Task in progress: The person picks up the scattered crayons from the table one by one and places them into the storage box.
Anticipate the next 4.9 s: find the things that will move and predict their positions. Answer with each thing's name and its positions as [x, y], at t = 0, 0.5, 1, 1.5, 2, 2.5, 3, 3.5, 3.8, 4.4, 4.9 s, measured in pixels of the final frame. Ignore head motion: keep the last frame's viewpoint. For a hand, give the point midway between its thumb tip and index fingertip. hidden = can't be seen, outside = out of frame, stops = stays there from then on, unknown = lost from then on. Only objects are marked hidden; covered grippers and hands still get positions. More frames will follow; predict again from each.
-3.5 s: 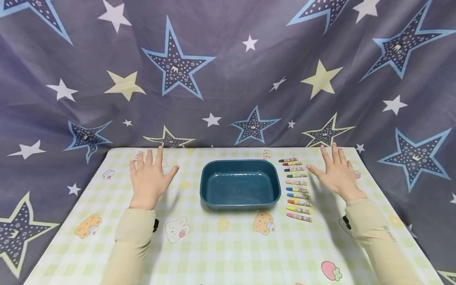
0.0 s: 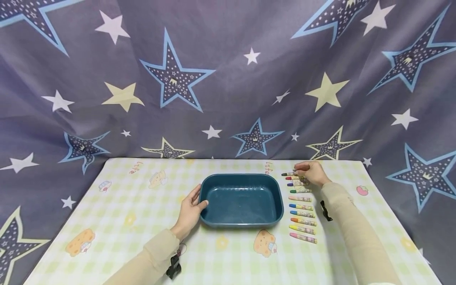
black crayon: [290, 174] [290, 173] [289, 171] [290, 171] [290, 166] [277, 166] [260, 177] [243, 182] [238, 186] [241, 190] [240, 191]
right hand: [288, 168] [286, 170] [286, 170] [288, 169] [287, 166] [276, 165] [259, 174] [242, 180] [236, 183] [238, 188] [237, 188]

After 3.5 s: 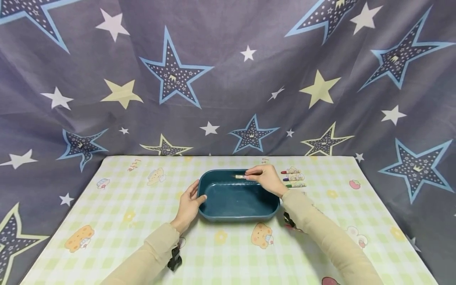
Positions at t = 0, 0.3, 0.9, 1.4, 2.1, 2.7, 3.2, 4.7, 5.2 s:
black crayon: [241, 177] [236, 181] [238, 185] stops
right hand: [239, 175] [234, 179] [236, 183] [235, 184] [234, 176] [266, 162] [288, 163] [285, 171] [281, 165]

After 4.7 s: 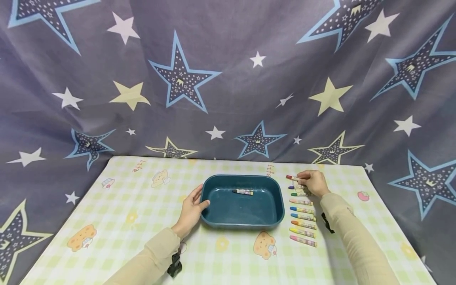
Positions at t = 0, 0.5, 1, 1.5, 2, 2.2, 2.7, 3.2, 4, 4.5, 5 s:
red crayon: [295, 179] [291, 173] [277, 170] [255, 180] [242, 192] [242, 196] stops
right hand: [291, 177] [286, 171] [273, 169] [253, 178] [238, 190] [239, 193] [238, 194] [236, 192] [250, 181] [281, 175] [293, 179]

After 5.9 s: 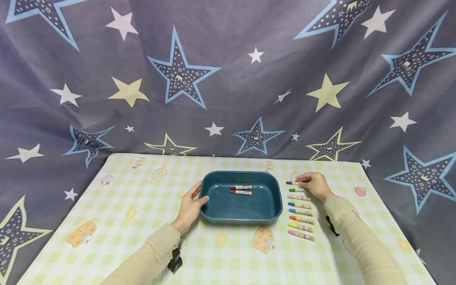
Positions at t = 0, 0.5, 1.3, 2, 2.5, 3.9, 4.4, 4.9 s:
purple crayon: [295, 183] [294, 182] [288, 174] [272, 175] [253, 179] [241, 196] stops
right hand: [291, 181] [290, 180] [283, 172] [267, 173] [249, 177] [236, 193] [235, 191] [240, 185]

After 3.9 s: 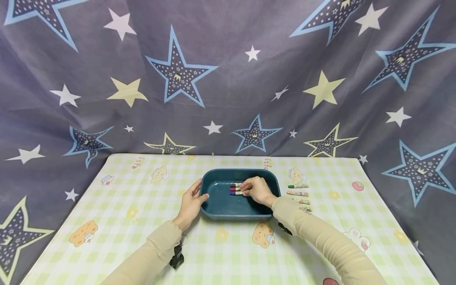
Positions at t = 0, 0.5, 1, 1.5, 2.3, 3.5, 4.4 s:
green crayon: [298, 186] [298, 186] [298, 186] [298, 186] [298, 186] [296, 184] [291, 170]
right hand: [235, 190] [234, 189] [239, 182] [268, 173] [292, 178] [292, 183] [287, 169]

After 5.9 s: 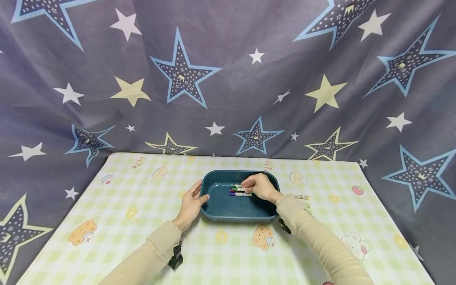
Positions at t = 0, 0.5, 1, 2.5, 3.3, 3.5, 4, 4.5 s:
right hand: [237, 188] [237, 188] [236, 186] [284, 172] [293, 191] [293, 192] [292, 192] [292, 188]

